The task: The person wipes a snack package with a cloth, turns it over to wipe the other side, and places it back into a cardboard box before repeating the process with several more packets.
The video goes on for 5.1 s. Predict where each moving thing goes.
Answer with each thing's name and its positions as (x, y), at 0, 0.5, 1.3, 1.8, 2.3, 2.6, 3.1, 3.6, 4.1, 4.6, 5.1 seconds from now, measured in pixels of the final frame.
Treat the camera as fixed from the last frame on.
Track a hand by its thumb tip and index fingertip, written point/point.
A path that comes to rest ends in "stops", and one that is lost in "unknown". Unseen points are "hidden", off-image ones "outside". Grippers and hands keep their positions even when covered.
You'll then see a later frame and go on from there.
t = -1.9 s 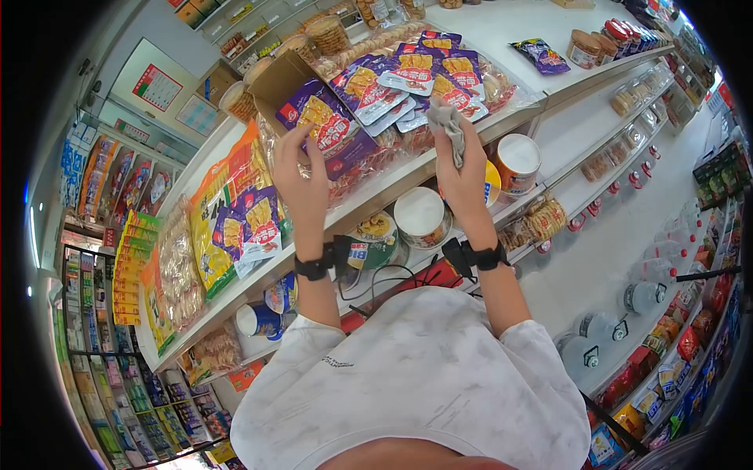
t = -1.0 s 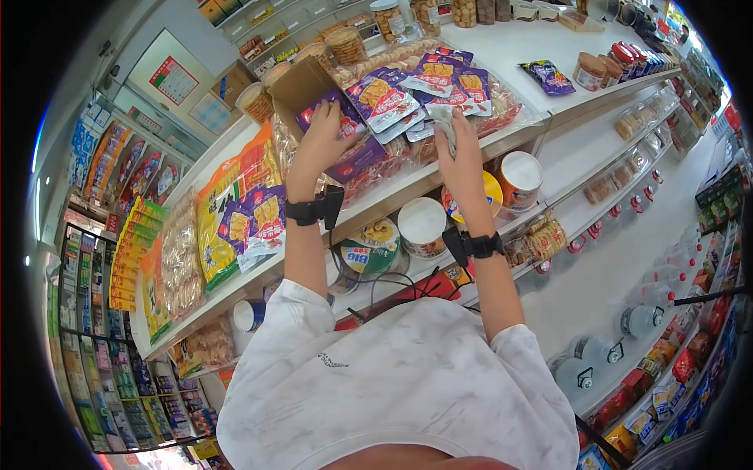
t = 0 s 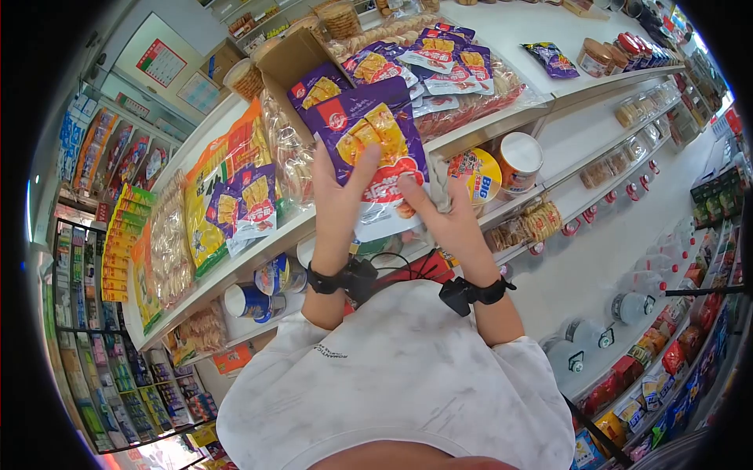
grey cloth: (438, 188) (403, 172) (478, 165) (410, 168) (445, 153) (425, 150) (450, 146) (420, 150) (446, 176) (465, 173) (509, 160)
purple snack packet: (374, 153) (421, 143) (438, 169) (411, 209) (434, 212) (412, 185) (405, 165) (406, 134) (388, 155) (404, 124) (410, 132)
left hand: (373, 150)/(352, 122) (361, 153)/(398, 132) (429, 168)/(397, 116) (392, 182)/(419, 156) (439, 179)/(451, 172) (387, 165)/(418, 145) (354, 152)/(391, 130) (423, 155)/(420, 132) (361, 135)/(375, 138) (417, 145)/(418, 142) (422, 161)/(422, 147)
right hand: (404, 186)/(400, 188) (392, 187)/(408, 129) (464, 171)/(471, 144) (405, 183)/(401, 148) (461, 133)/(450, 121) (422, 162)/(438, 112) (431, 157)/(429, 145) (441, 194)/(432, 136) (438, 177)/(441, 158) (458, 167)/(463, 155) (508, 153)/(509, 149)

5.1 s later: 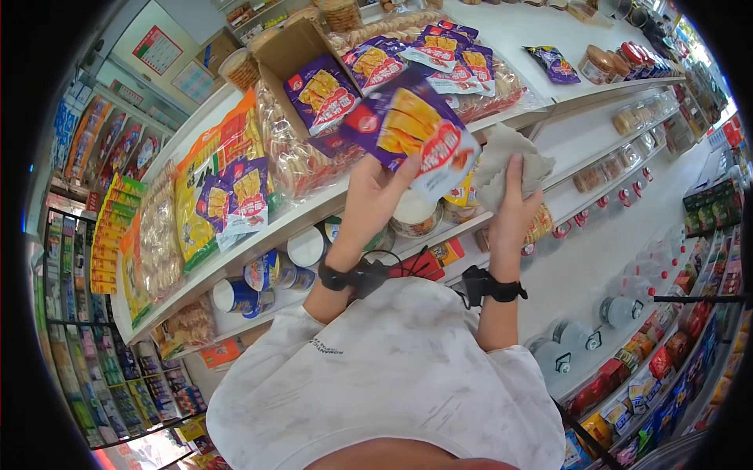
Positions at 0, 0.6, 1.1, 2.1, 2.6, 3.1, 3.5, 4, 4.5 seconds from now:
grey cloth: (509, 164) (467, 124) (411, 126) (421, 110) (478, 196) (454, 197) (394, 209) (448, 170) (497, 162)
purple snack packet: (412, 133) (429, 74) (402, 83) (383, 75) stops
purple snack packet: (322, 94) (322, 94) (322, 94) (283, 67) (432, 179) (389, 167) (420, 139) (435, 208) (446, 147)
left hand: (423, 163)/(423, 148) (416, 133)/(411, 99) (334, 114)/(332, 97) (294, 68)/(285, 65) (426, 159)/(373, 97) (372, 144)/(377, 136) (369, 142)/(412, 129) (446, 168)/(465, 162) (426, 163)/(414, 113)
right hand: (509, 158)/(509, 153) (458, 112)/(457, 105) (418, 147)/(428, 108) (428, 101)/(428, 96) (436, 199)/(438, 191) (414, 195)/(419, 189) (370, 223)/(388, 158) (437, 164)/(429, 140) (470, 162)/(474, 155)

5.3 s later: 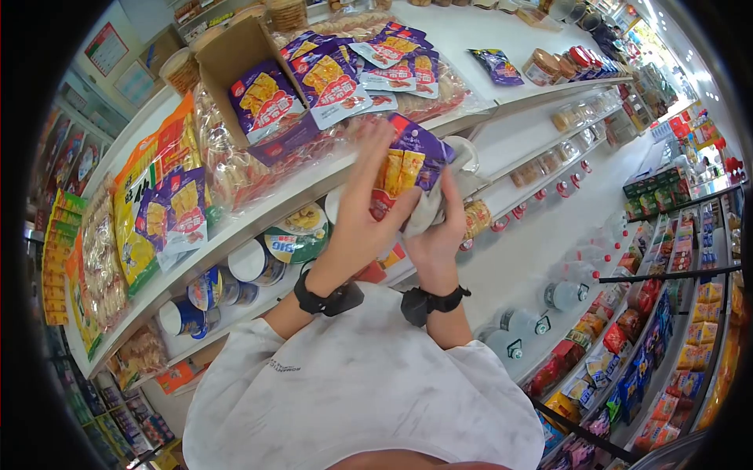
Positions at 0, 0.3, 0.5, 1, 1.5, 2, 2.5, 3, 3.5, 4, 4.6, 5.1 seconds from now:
grey cloth: (445, 188) (402, 155) (383, 156) (374, 197) (379, 174) (416, 165) (415, 98) (452, 156) (445, 163) (416, 190) (353, 231) (322, 231)
purple snack packet: (407, 168) (382, 215) (366, 194) (347, 150) (365, 136) (379, 127) (360, 72) (368, 83) (356, 53) stops
left hand: (404, 183)/(396, 132) (354, 164)/(403, 165) (342, 156)/(382, 146) (301, 144)/(332, 131) (357, 164)/(377, 155) (379, 165)/(355, 130) (388, 142)/(364, 103) (381, 163)/(386, 111) (392, 113)/(369, 72) (399, 176)/(400, 161) (346, 244)/(334, 202) (318, 252)/(307, 220)
right hand: (446, 173)/(420, 151) (386, 155)/(393, 127) (366, 167)/(384, 120) (379, 182)/(383, 155) (370, 196)/(376, 143) (395, 169)/(403, 152) (425, 96)/(439, 89) (469, 157)/(469, 151) (477, 164)/(473, 154) (441, 171)/(438, 155) (371, 216)/(376, 201) (338, 241)/(344, 209)

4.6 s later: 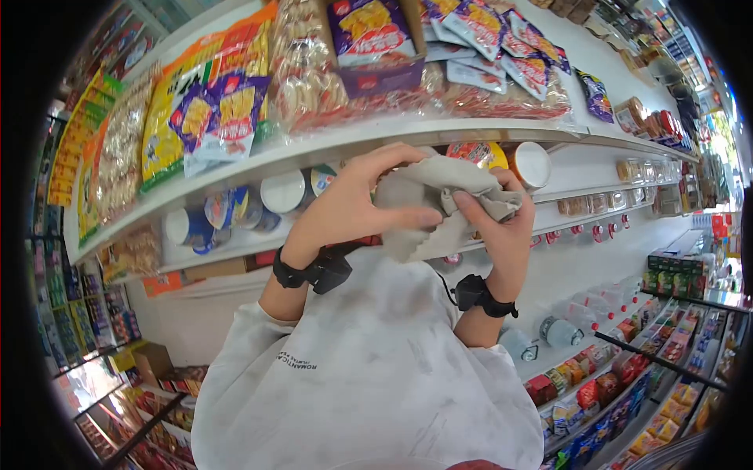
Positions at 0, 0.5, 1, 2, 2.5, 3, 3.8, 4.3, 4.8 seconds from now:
grey cloth: (438, 206) (398, 191) (383, 219) (299, 226) (308, 206) (347, 1) (355, 17) (357, 10) (414, 59)
purple snack packet: (371, 28) (371, 28) (371, 28) (371, 28) (371, 28) (371, 28) (357, 6) (354, 1) (338, 68)
left hand: (429, 218)/(429, 166) (387, 213)/(383, 173) (363, 234)/(365, 209) (286, 214)/(305, 200) (287, 212)/(279, 183) (330, 69)/(336, 38) (356, 69)/(352, 30) (365, 68)/(347, 24) (324, 74)/(316, 27)
right hand: (462, 197)/(471, 182) (416, 209)/(431, 177) (423, 186)/(438, 167) (306, 287)/(298, 263) (313, 224)/(320, 198) (351, 23)/(358, 3) (361, 28)/(370, 18) (372, 31)/(376, 16) (425, 79)/(429, 46)

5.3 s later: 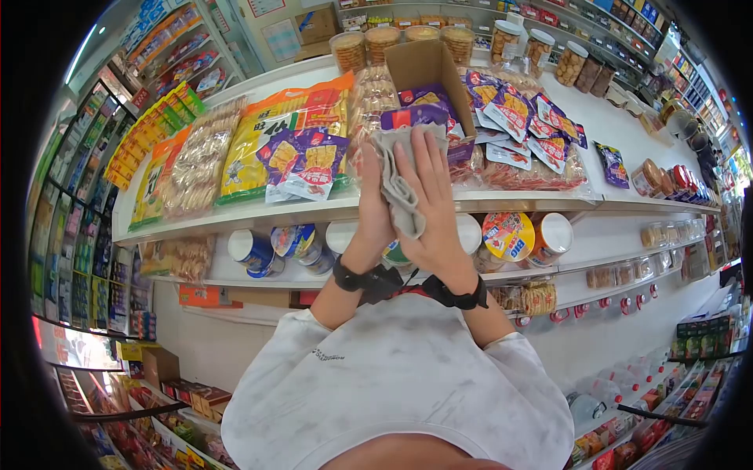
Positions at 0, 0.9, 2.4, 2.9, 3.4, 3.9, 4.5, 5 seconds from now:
grey cloth: (404, 176) (385, 173) (431, 175) (433, 185) (453, 169) (399, 150) (372, 158) (433, 131)
purple snack packet: (414, 135) (371, 133) (371, 161) (372, 164) (365, 161) (369, 156) (369, 181) (386, 170)
left hand: (370, 153)/(402, 132) (351, 147)/(373, 125) (322, 141)/(347, 127) (316, 141)/(349, 124) (313, 138)/(341, 125) (348, 144)/(370, 131) (337, 154)/(375, 128) (349, 151)/(366, 130)
right hand: (396, 202)/(400, 145) (374, 199)/(375, 148) (402, 183)/(408, 165) (398, 191)/(403, 181) (457, 163)/(449, 156) (388, 168)/(399, 117) (380, 178)/(367, 131) (413, 142)/(425, 111)

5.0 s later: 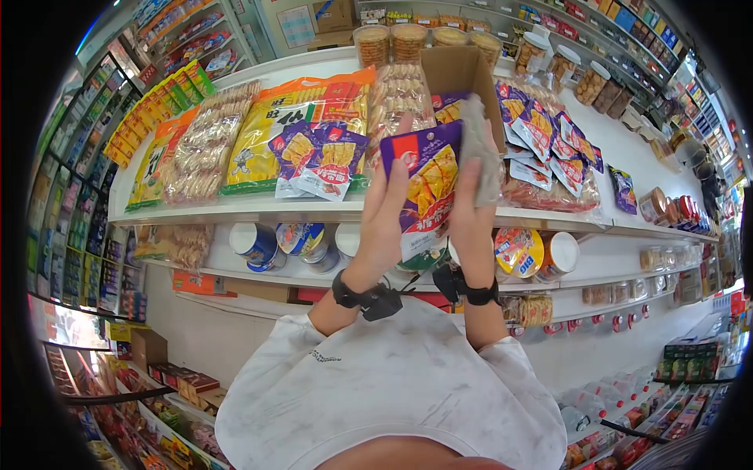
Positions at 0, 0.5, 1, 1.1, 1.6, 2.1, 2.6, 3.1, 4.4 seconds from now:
grey cloth: (478, 150) (470, 191) (407, 170) (403, 179) (379, 209) (477, 184) (446, 151) (470, 197) (572, 178)
purple snack packet: (426, 186) (442, 158) (430, 135) (434, 137) (381, 135) (428, 143) (423, 182) (426, 168) (551, 145)
left hand: (392, 163)/(406, 139) (440, 180)/(418, 120) (375, 161)/(411, 143) (375, 159)/(412, 141) (334, 154)/(375, 137) (389, 141)/(362, 106) (435, 199)/(432, 163) (403, 181)/(402, 155) (539, 228)/(565, 194)
right hand: (456, 159)/(470, 127) (430, 208)/(437, 184) (404, 195)/(403, 145) (400, 198)/(392, 151) (382, 228)/(365, 189) (445, 197)/(457, 167) (434, 180)/(443, 124) (448, 206)/(455, 176) (560, 174)/(563, 167)

